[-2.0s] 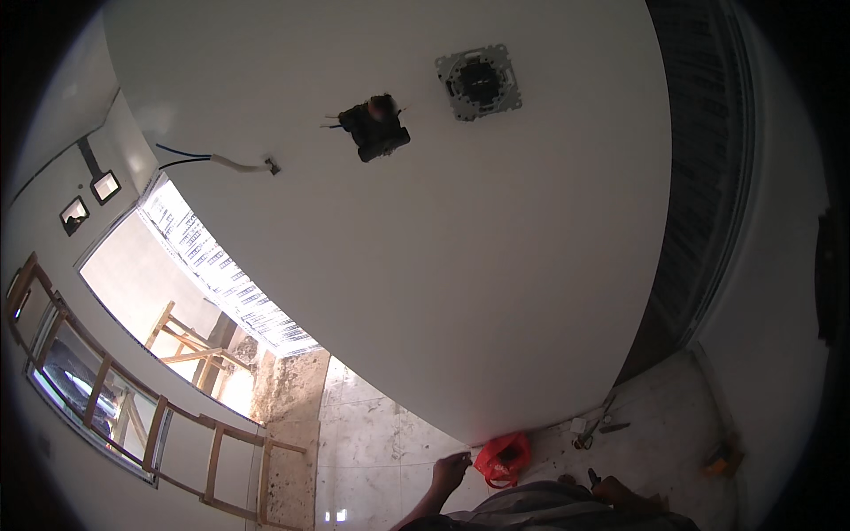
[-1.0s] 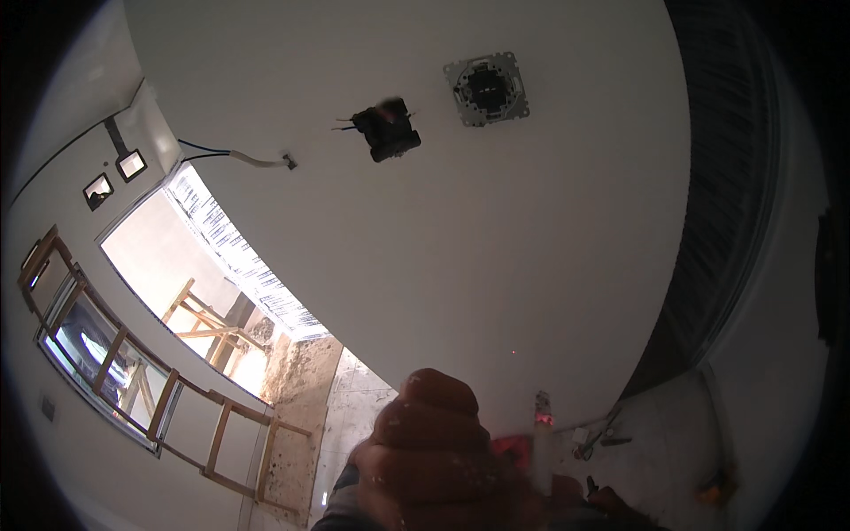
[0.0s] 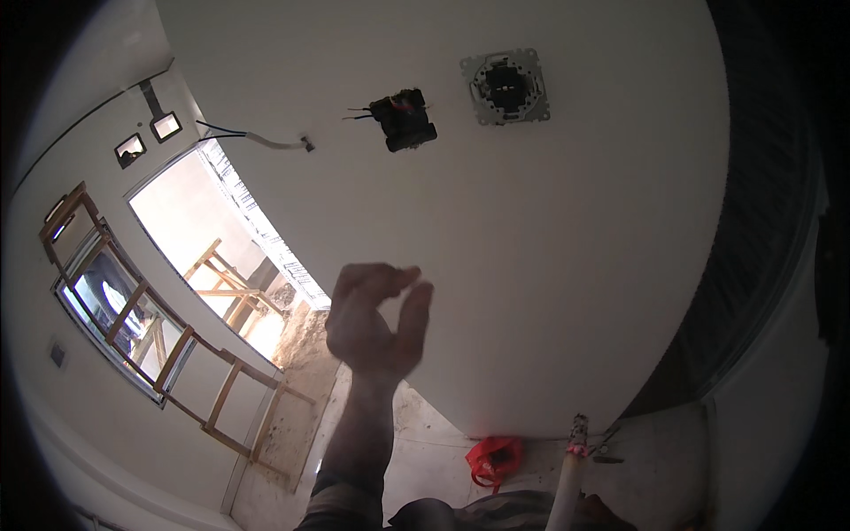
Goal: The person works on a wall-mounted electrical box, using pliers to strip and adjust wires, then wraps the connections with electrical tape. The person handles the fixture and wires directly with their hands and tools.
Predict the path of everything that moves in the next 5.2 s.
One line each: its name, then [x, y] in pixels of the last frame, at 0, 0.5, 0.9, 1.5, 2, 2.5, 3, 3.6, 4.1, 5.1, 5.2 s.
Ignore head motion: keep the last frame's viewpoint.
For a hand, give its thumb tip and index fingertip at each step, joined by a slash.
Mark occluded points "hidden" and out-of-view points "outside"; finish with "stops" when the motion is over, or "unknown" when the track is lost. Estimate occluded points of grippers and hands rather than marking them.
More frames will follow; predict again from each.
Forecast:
green and black pliers: hidden hidden hidden hidden hidden [567, 311] [518, 146] [525, 157] [511, 174] [499, 171] [493, 177]
bunch of stripped electrical wires: [375, 113] [375, 113] [386, 112] [384, 107] [387, 118] [387, 125] [400, 125] [405, 124] [409, 125] [411, 128] [406, 131]
left hand: [424, 281]/[407, 277] [370, 174]/[361, 167] [379, 130]/[370, 119] [393, 124]/[390, 105] [399, 125]/[393, 117] [407, 130]/[402, 119] [409, 129]/[409, 117] [416, 127]/[417, 115] [417, 125]/[419, 114] [422, 132]/[424, 114] [419, 135]/[420, 117]
right hand: [573, 512]/[578, 487] [570, 493]/[568, 483] [564, 480]/[570, 480] [547, 484]/[553, 484] [550, 465]/[555, 464] [562, 344]/[565, 322] [530, 187]/[546, 193] [533, 200]/[547, 195] [526, 215]/[535, 191] [515, 211]/[525, 192] [506, 218]/[519, 205]

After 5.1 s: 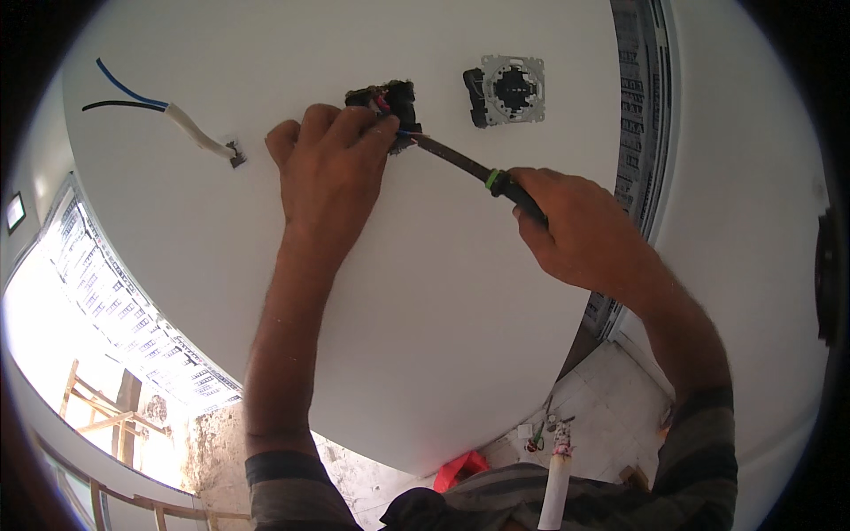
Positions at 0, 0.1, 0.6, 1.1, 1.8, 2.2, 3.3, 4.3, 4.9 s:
green and black pliers: [491, 179] [490, 186] [497, 191] [494, 173] [488, 175] [488, 183] [490, 150] [493, 182] [481, 188]
right hand: [523, 216]/[521, 196] [521, 224]/[520, 210] [526, 229]/[522, 227] [524, 205]/[526, 201] [527, 206]/[527, 197] [528, 212]/[526, 211] [558, 161]/[530, 122] [501, 207]/[500, 223] [485, 215]/[485, 226]

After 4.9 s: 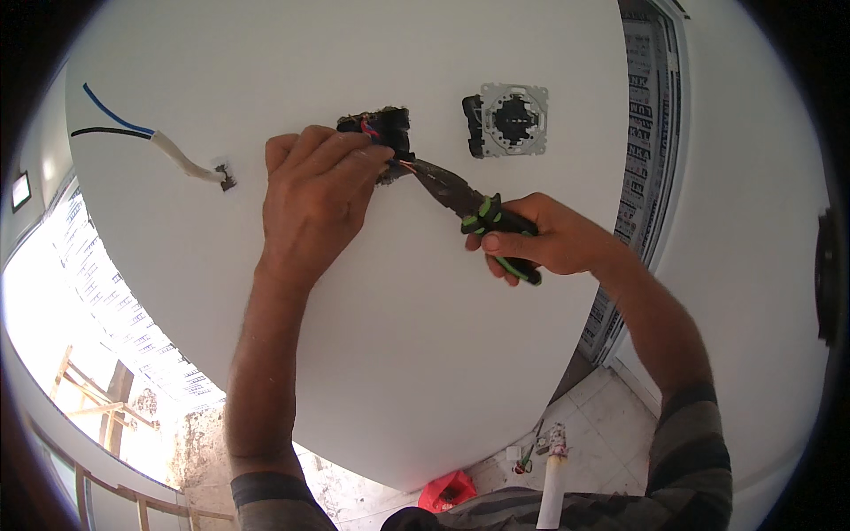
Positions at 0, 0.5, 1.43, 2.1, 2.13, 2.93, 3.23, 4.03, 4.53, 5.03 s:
green and black pliers: [478, 214] [460, 240] [476, 207] [437, 260] [447, 262] [478, 215] [444, 239] [477, 221] [466, 234] [452, 255]
right hand: [479, 242]/[481, 252] [468, 261]/[451, 279] [490, 232]/[499, 219] [449, 288]/[404, 292] [451, 290]/[409, 290] [488, 244]/[488, 236] [456, 264]/[438, 300] [483, 252]/[493, 256] [469, 264]/[465, 270] [458, 277]/[426, 286]

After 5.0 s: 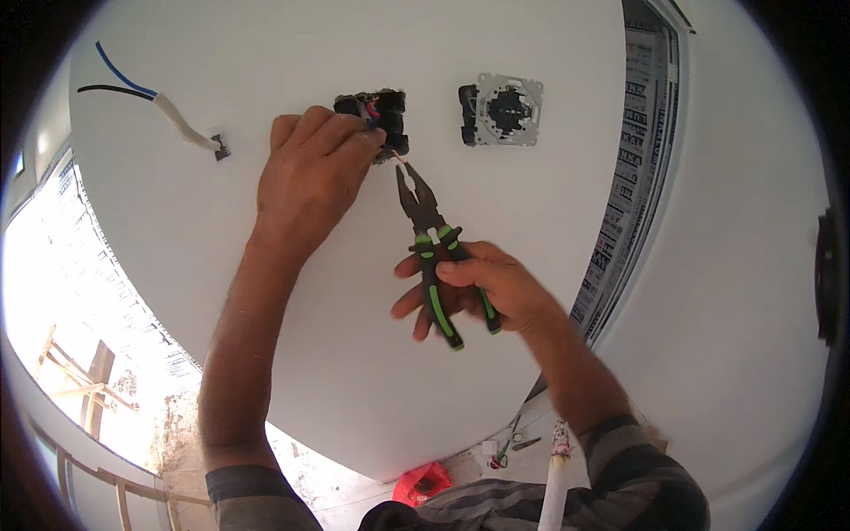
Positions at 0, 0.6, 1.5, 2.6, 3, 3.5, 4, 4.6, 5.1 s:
green and black pliers: [434, 239] [466, 195] [434, 228] [449, 226] [431, 246] [464, 208] [449, 230] [461, 306] [449, 195]
bunch of stripped electrical wires: [388, 147] [392, 145] [393, 145] [384, 148] [389, 148] [392, 147] [387, 151] [381, 138] [387, 124]
left hand: [364, 153]/[376, 134] [371, 152]/[380, 132] [375, 155]/[383, 136] [368, 154]/[376, 136] [367, 153]/[376, 138] [371, 154]/[379, 134] [371, 151]/[378, 137] [365, 143]/[374, 126] [371, 129]/[368, 123]
right hand: [439, 260]/[407, 269] [479, 229]/[482, 228] [455, 253]/[397, 266] [462, 253]/[440, 275] [435, 277]/[391, 279] [479, 243]/[476, 234] [462, 261]/[434, 279] [471, 344]/[451, 326] [450, 241]/[458, 203]

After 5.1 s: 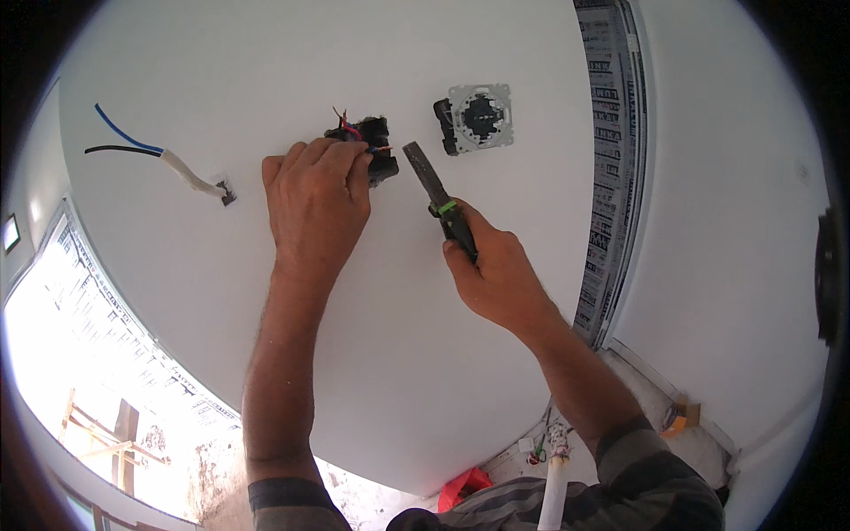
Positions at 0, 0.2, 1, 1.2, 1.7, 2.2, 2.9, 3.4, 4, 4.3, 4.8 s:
green and black pliers: [442, 206] [434, 207] [428, 205] [431, 208] [417, 212] [419, 225] [379, 227] [363, 232] [353, 235] [363, 237] [314, 219]
bunch of stripped electrical wires: [373, 150] [377, 149] [375, 149] [375, 151] [370, 152] [367, 160] [343, 148] [342, 156] [334, 155] [341, 151] [334, 151]
left hand: [359, 157]/[355, 151] [360, 157]/[357, 151] [359, 158]/[356, 150] [358, 159]/[357, 150] [353, 161]/[356, 153] [353, 170]/[358, 153] [363, 266]/[343, 245] [344, 273]/[330, 255] [341, 272]/[329, 258] [333, 286]/[312, 254] [265, 257]/[253, 223]
right hand: [451, 248]/[452, 211] [441, 250]/[450, 201] [432, 255]/[451, 193] [434, 252]/[452, 193] [417, 253]/[397, 251] [438, 268]/[396, 265] [407, 266]/[354, 260] [374, 279]/[339, 265] [364, 282]/[340, 274] [372, 288]/[337, 269] [290, 262]/[270, 225]

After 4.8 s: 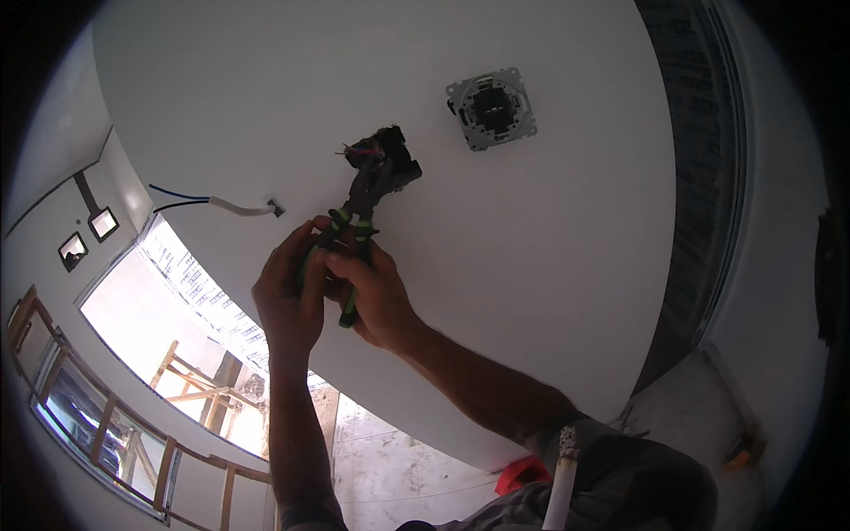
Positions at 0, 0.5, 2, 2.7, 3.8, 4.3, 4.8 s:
green and black pliers: [353, 219] [362, 223] [465, 237] [467, 179] [459, 220] [410, 246] [496, 326]
bunch of stripped electrical wires: [371, 155] [368, 155] [381, 176] [408, 162] [406, 174] [394, 168] [386, 163]
left hand: [312, 253]/[304, 225] [273, 269]/[270, 238] [370, 196]/[360, 179] [392, 180]/[388, 169] [389, 184]/[386, 168] stops
right hand: [330, 257]/[318, 226] [337, 254]/[322, 243] [472, 267]/[466, 267] [488, 212]/[519, 205] [465, 251]/[473, 260] [430, 267]/[408, 281] [509, 351]/[471, 363]

